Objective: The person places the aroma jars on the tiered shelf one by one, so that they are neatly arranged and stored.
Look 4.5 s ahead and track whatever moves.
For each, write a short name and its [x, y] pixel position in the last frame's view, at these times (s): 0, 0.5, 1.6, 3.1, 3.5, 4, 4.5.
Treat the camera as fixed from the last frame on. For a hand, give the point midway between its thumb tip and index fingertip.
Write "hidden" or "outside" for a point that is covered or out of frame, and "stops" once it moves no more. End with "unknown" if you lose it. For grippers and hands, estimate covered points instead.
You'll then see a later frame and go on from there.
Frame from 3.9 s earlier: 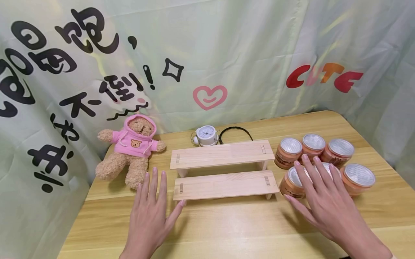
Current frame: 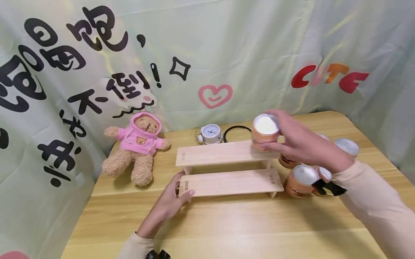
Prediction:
orange aroma jar with silver lid: [266, 132] [213, 141] [194, 144] stops
orange aroma jar with silver lid: [323, 178] [323, 178] [323, 178] [323, 178] [331, 176] [331, 176] [338, 170]
right hand: [265, 132] [213, 139] [207, 138] [329, 170] [328, 175] [328, 177] [336, 168]

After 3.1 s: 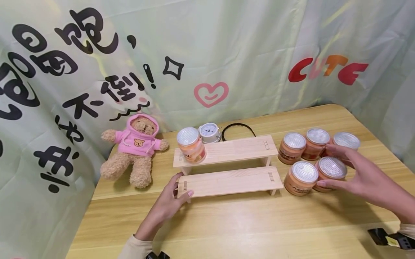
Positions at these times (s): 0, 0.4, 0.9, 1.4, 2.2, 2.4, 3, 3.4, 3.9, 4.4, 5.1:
orange aroma jar with silver lid: [329, 173] [330, 173] [330, 173] [336, 167] [308, 136] [288, 136] [241, 139] [225, 141] [217, 139] stops
right hand: [328, 166] [328, 172] [328, 173] [336, 164] [307, 140] [288, 139] [241, 141] [226, 142] [218, 140] [222, 138] [274, 145]

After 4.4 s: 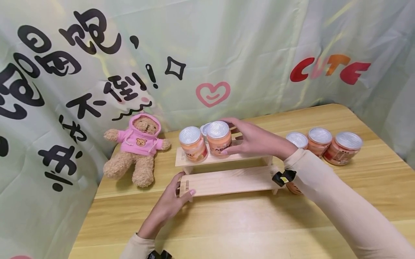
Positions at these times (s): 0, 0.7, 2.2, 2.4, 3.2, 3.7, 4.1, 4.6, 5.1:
orange aroma jar with silver lid: [294, 187] [294, 187] [303, 178] [304, 177] [308, 150] [277, 140] [259, 138] [249, 136] [250, 136]
right hand: [224, 137] [275, 144] [302, 179] [304, 178] [306, 155] [275, 145] [257, 141] [248, 137] [253, 134]

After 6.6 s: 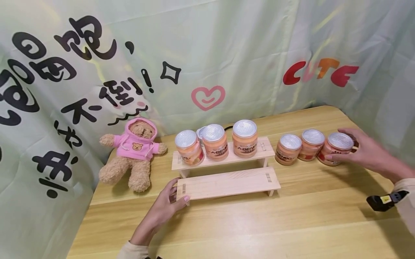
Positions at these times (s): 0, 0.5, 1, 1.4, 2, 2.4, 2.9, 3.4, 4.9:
orange aroma jar with silver lid: [336, 149] [336, 153] [329, 162] [322, 163] [289, 172] [258, 178] [229, 181] [206, 183] [198, 182]
right hand: [337, 144] [339, 151] [335, 159] [325, 162] [289, 174] [259, 178] [229, 183] [207, 185] [239, 185]

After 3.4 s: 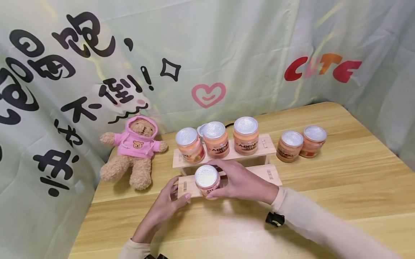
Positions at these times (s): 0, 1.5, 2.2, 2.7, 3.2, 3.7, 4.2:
orange aroma jar with silver lid: [207, 181] [199, 180] stops
orange aroma jar with silver lid: [312, 141] [312, 141] [312, 141] [312, 141] [313, 141] [314, 141] [319, 151]
right hand: [209, 183] [240, 183] [299, 158] [323, 140] [320, 138] [315, 141] [321, 151]

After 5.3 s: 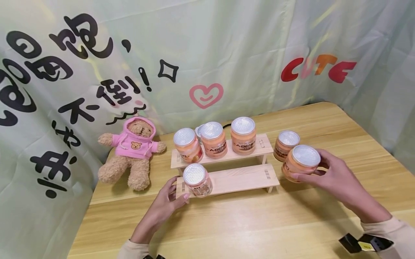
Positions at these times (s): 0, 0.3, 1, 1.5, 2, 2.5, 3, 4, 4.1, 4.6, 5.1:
orange aroma jar with silver lid: [301, 163] [284, 167] [248, 174] [228, 176] [223, 176] stops
orange aroma jar with silver lid: [286, 145] [286, 145] [286, 145] [286, 145] [286, 145] [286, 145] [286, 145] [287, 145] [287, 145] [288, 147] [295, 150]
right hand: [304, 164] [286, 168] [247, 177] [229, 178] [226, 178] [241, 176] [276, 168] [292, 146] [290, 146] [290, 145] [297, 148]

